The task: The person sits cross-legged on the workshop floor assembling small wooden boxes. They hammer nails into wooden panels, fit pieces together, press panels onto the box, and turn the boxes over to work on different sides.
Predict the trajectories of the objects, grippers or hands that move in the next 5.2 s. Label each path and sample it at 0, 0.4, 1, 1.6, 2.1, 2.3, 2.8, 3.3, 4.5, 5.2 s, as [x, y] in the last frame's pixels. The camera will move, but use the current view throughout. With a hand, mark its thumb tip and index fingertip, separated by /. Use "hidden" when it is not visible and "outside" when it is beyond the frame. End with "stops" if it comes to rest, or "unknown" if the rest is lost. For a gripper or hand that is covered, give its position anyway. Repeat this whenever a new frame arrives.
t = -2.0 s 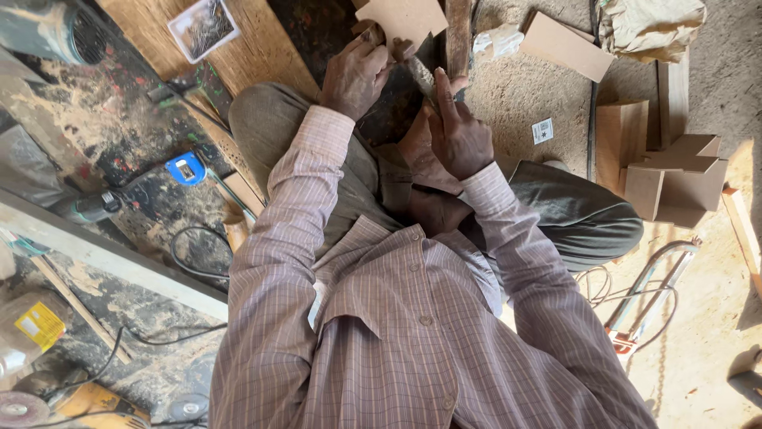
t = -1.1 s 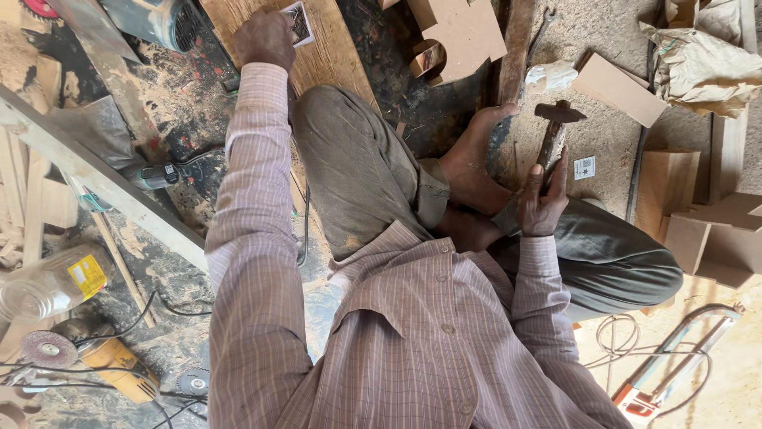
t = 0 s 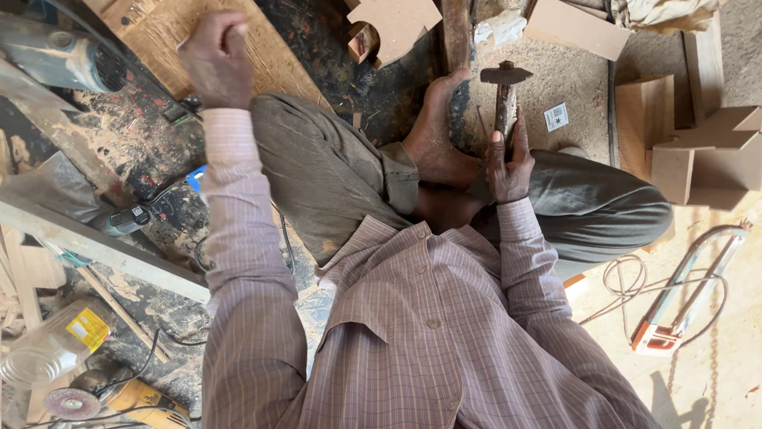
wooden-handled hammer: [504, 107] [502, 112] [499, 113] [471, 98] [447, 70] [439, 72] [441, 68] [439, 68] [434, 65] [448, 63]
left hand: [232, 13]/[242, 16] [385, 41]/[386, 15] [383, 46]/[373, 17] [394, 49]/[385, 36] [396, 51]/[385, 37] [397, 51]/[386, 35] [403, 51]/[392, 33] [401, 55]/[393, 22] [402, 54]/outside [403, 56]/[382, 3]
right hand: [496, 134]/[521, 106] [491, 138]/[517, 112] [489, 139]/[514, 114] [465, 128]/[493, 95] [446, 103]/[469, 62] [445, 105]/[465, 64] [450, 102]/[469, 61] [452, 103]/[470, 61] [446, 101]/[462, 61] [450, 97]/[470, 56]

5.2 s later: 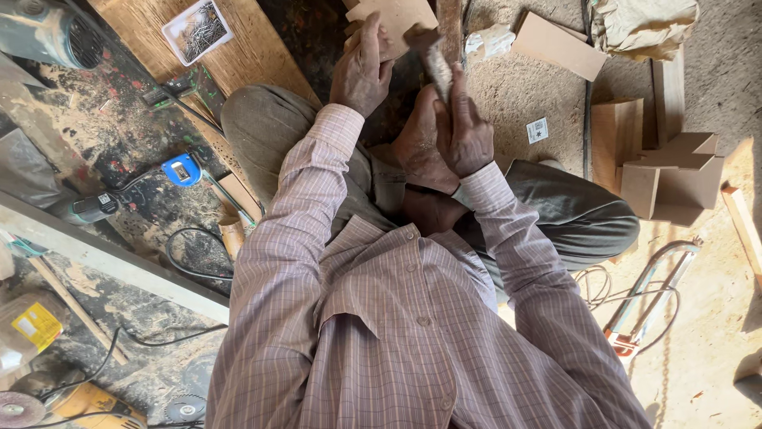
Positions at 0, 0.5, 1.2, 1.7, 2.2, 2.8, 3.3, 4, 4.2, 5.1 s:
wooden-handled hammer: [438, 69] [473, 83] [497, 115] stops
small wooden box with printed panel: [391, 20] [387, 11] [395, 6] [378, 29] [368, 44] [361, 48] [363, 47] [383, 32] [383, 30] [375, 38]
left hand: [393, 60]/[377, 5] [393, 56]/outside [388, 54]/outside [379, 87]/[290, 0] [370, 88]/[349, 25] [357, 87]/[344, 29] [363, 81]/[343, 22] [265, 24]/[265, 8] [209, 29]/[209, 10] [198, 25]/outside
right hand: [438, 103]/[459, 65] [469, 104]/[501, 70] [435, 93]/[465, 57] [384, 85]/outside [368, 100]/outside [370, 93]/outside [369, 91]/[397, 6] [375, 89]/[402, 27] [375, 90]/[402, 29] [370, 90]/[396, 30]

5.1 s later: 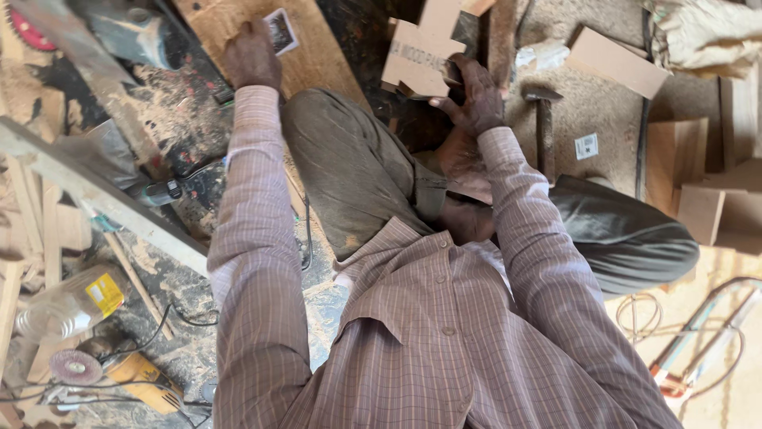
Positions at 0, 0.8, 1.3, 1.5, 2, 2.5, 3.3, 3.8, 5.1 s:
wooden-handled hammer: [544, 129] [544, 129] [544, 129] [544, 129] [544, 129] [544, 129] [544, 129] [544, 129] [486, 113]
small wooden box with printed panel: [426, 50] [409, 53] [416, 54] [421, 49] [424, 51] [412, 55] [403, 53] [402, 52] [409, 56]
left hand: [266, 35]/[257, 10] [406, 84]/[420, 74] [295, 31]/[295, 24] [260, 24]/[262, 18] [276, 28]/[265, 21] [325, 54]/[322, 38] [410, 80]/[405, 50] [411, 80]/[403, 61] [420, 88]/[413, 76]
right hand: [418, 99]/[447, 43] [403, 99]/[435, 36] [413, 101]/[440, 46] [414, 102]/[443, 46] [416, 103]/[446, 45] [409, 99]/[438, 42] [400, 100]/[431, 39] [398, 100]/[431, 38] [473, 143]/[506, 111]

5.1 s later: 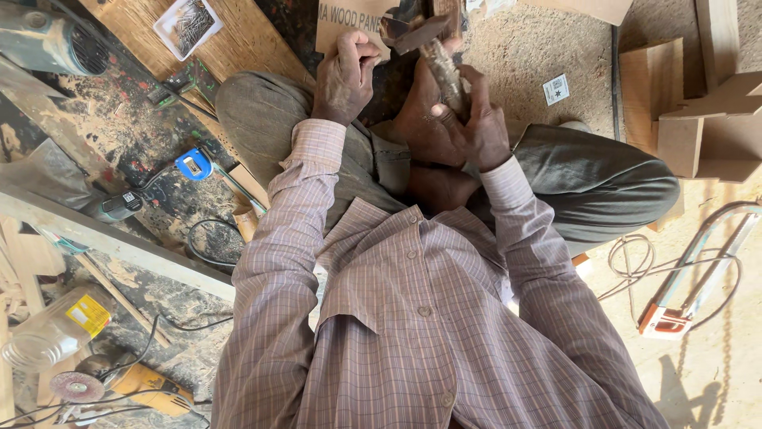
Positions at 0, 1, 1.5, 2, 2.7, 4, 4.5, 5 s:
wooden-handled hammer: [443, 72] [425, 65] [426, 62] [440, 65] [434, 57] [428, 60] [420, 64] [503, 78]
left hand: [374, 54]/[362, 42] [382, 52]/[370, 36] [386, 49]/[372, 34] [385, 64]/[382, 36] [377, 56]/[380, 39] [378, 54]/[379, 43] [383, 59]/[382, 50] [223, 6]/[218, 4]
right hand: [436, 106]/[467, 66] [439, 99]/[455, 57] [440, 99]/[456, 57] [447, 100]/[466, 58] [449, 93]/[464, 50] [443, 97]/[455, 57] [444, 93]/[456, 54] [498, 103]/[519, 76]

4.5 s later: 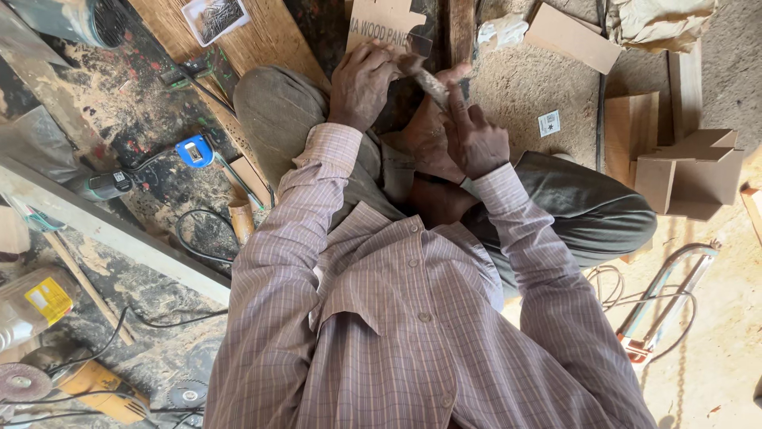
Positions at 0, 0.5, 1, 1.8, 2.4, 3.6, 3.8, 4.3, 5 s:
wooden-handled hammer: [429, 83] [501, 107] [501, 105] [487, 105] [490, 104] [481, 104] [479, 103] [478, 104] [473, 106]
left hand: [391, 76]/[391, 68] [242, 4]/[238, 1] [237, 23]/outside [211, 17]/[209, 7] [216, 16]/outside [371, 59]/[381, 54] [371, 62]/[383, 56] [372, 61]/[371, 24] [372, 62]/[369, 32]
right hand: [446, 114]/[461, 79] [494, 130]/[514, 108] [492, 131]/[514, 111] [482, 132]/[505, 113] [483, 131]/[507, 111] [474, 132]/[499, 112] [473, 133]/[499, 114] [471, 132]/[495, 112] [469, 134]/[492, 110]

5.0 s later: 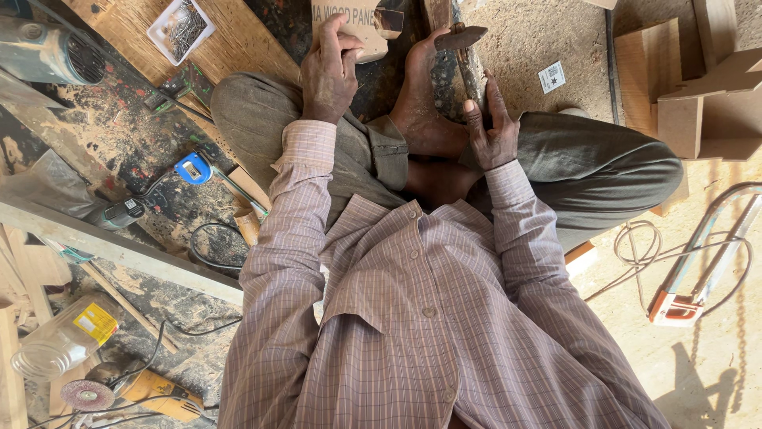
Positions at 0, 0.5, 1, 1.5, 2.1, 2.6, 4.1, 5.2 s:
wooden-handled hammer: [468, 74] [427, 66] [411, 65] [412, 62] [412, 64] [424, 61] [409, 63] [486, 53]
small wooden box with printed panel: [350, 20] [349, 22] [349, 23] [351, 22] [353, 20] [354, 19] [355, 16] outside
left hand: [354, 46]/[344, 16] [369, 52]/[353, 26] [373, 49]/[358, 32] [374, 52]/[360, 37] [370, 56]/[360, 22] [371, 55]/[367, 27] [365, 51]/[367, 38] [318, 18]/[309, 2]
right hand: [467, 104]/[490, 73] [434, 98]/[450, 57] [428, 97]/[438, 55] [427, 99]/[438, 57] [428, 100]/[439, 57] [436, 97]/[449, 56] [429, 98]/[433, 61] [484, 67]/[501, 58]

